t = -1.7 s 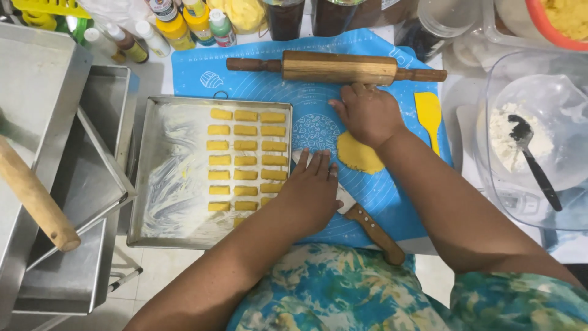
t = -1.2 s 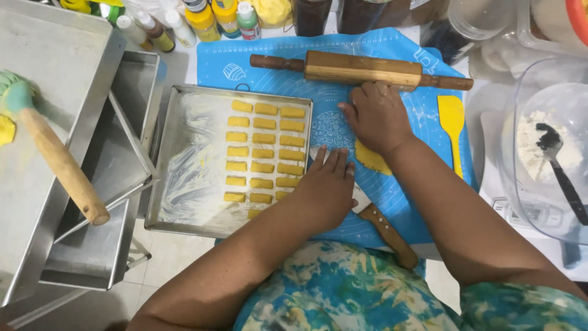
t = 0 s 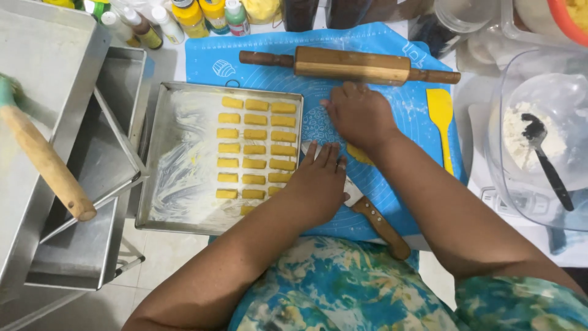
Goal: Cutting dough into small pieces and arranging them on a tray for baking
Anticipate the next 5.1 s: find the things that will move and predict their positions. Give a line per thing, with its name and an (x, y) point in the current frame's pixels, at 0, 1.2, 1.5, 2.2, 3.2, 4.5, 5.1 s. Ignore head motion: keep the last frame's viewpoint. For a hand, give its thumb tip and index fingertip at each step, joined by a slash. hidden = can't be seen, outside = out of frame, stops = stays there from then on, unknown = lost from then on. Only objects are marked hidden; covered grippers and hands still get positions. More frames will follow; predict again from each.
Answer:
left hand: (346, 194)/(342, 161) (348, 193)/(341, 157) (347, 193)/(343, 156) (348, 193)/(343, 157) (347, 193)/(344, 157) (341, 168)/(343, 146) (198, 154)/(210, 137)
right hand: (325, 102)/(340, 101) (345, 120)/(344, 82) (340, 124)/(336, 89) (332, 106)/(328, 68) (345, 87)/(340, 55) (357, 106)/(361, 70) (377, 104)/(372, 112)

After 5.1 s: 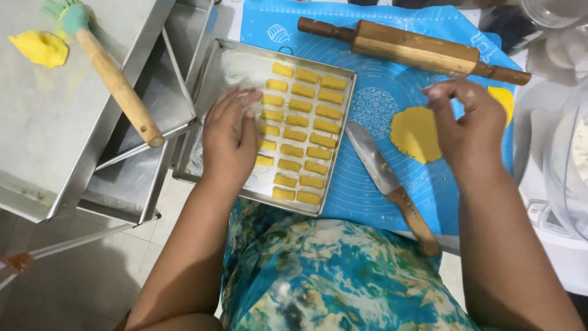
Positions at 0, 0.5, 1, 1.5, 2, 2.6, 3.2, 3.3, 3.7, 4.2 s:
left hand: (246, 113)/(261, 97) (233, 131)/(236, 114) stops
right hand: (436, 91)/(429, 99) (363, 112)/(354, 107) (332, 121)/(329, 117) (326, 123)/(328, 119) (318, 127)/(303, 121) (312, 117)/(300, 96) (310, 119)/(291, 97) (310, 121)/(290, 99) (307, 125)/(287, 103) (320, 89)/(315, 77)

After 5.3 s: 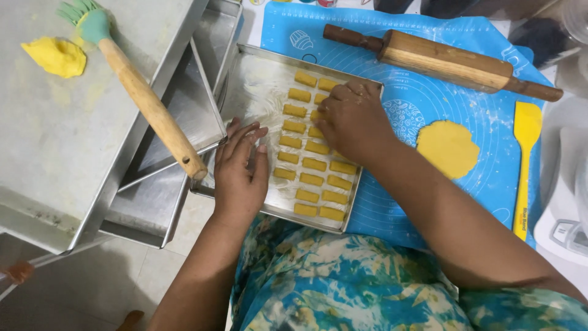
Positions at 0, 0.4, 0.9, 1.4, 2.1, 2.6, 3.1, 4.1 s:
right hand: (320, 121)/(324, 112) (341, 90)/(336, 80) (333, 120)/(312, 96) (338, 111)/(317, 85) (341, 104)/(320, 78) (378, 66)/(357, 47) (369, 110)/(351, 92) (358, 95)/(361, 94)

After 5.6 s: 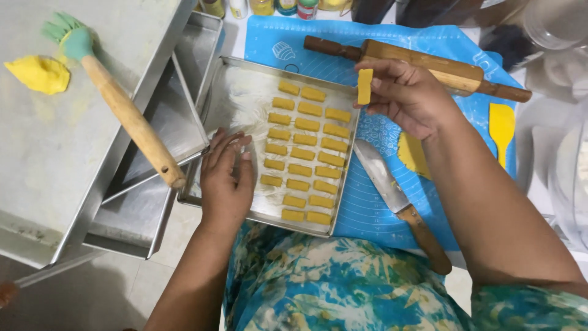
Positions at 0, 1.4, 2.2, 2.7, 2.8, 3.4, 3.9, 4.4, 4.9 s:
small yellow dough piece: (365, 86) hidden (456, 128) stops
small yellow dough piece: (328, 172) (328, 172) (328, 172) (328, 172) (328, 172) (328, 172) (323, 172) (322, 172) (363, 153)
right hand: (371, 85)/(361, 67) (444, 115)/(422, 100) (357, 149)/(338, 150) (342, 192)/(326, 190) (346, 190)/(329, 187) (353, 194)/(338, 191) (327, 176)/(327, 172) stops

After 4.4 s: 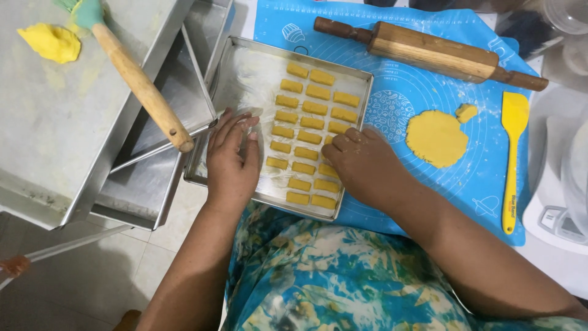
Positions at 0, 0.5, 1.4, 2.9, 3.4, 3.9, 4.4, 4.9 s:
small yellow dough piece: (327, 155) (373, 135) (462, 96) stops
small yellow dough piece: (323, 201) (323, 201) (323, 201) (318, 198) (335, 182) (321, 164) (349, 81) (349, 85)
right hand: (329, 158)/(331, 155) (331, 159)/(331, 154) (390, 129)/(379, 121) (322, 201)/(319, 197) (343, 186)/(335, 176) (328, 166)/(325, 157) (352, 82)/(355, 75) (373, 75)/(360, 74)

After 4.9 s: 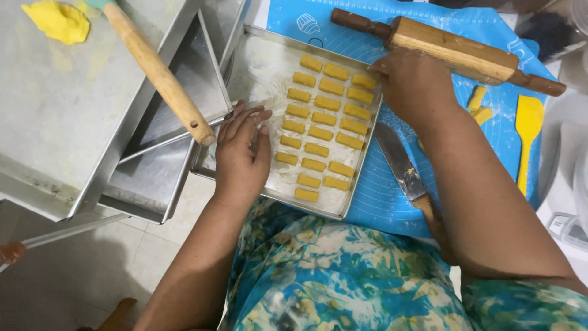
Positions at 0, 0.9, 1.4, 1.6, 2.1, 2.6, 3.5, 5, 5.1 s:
right hand: (388, 72)/(374, 71) (393, 97)/(371, 82) (368, 114)/(360, 90) (328, 187)/(311, 187) (332, 198)/(314, 189) (465, 71)/(485, 29) (407, 111)/(414, 70) (436, 167)/(438, 151) (421, 208)/(428, 181)

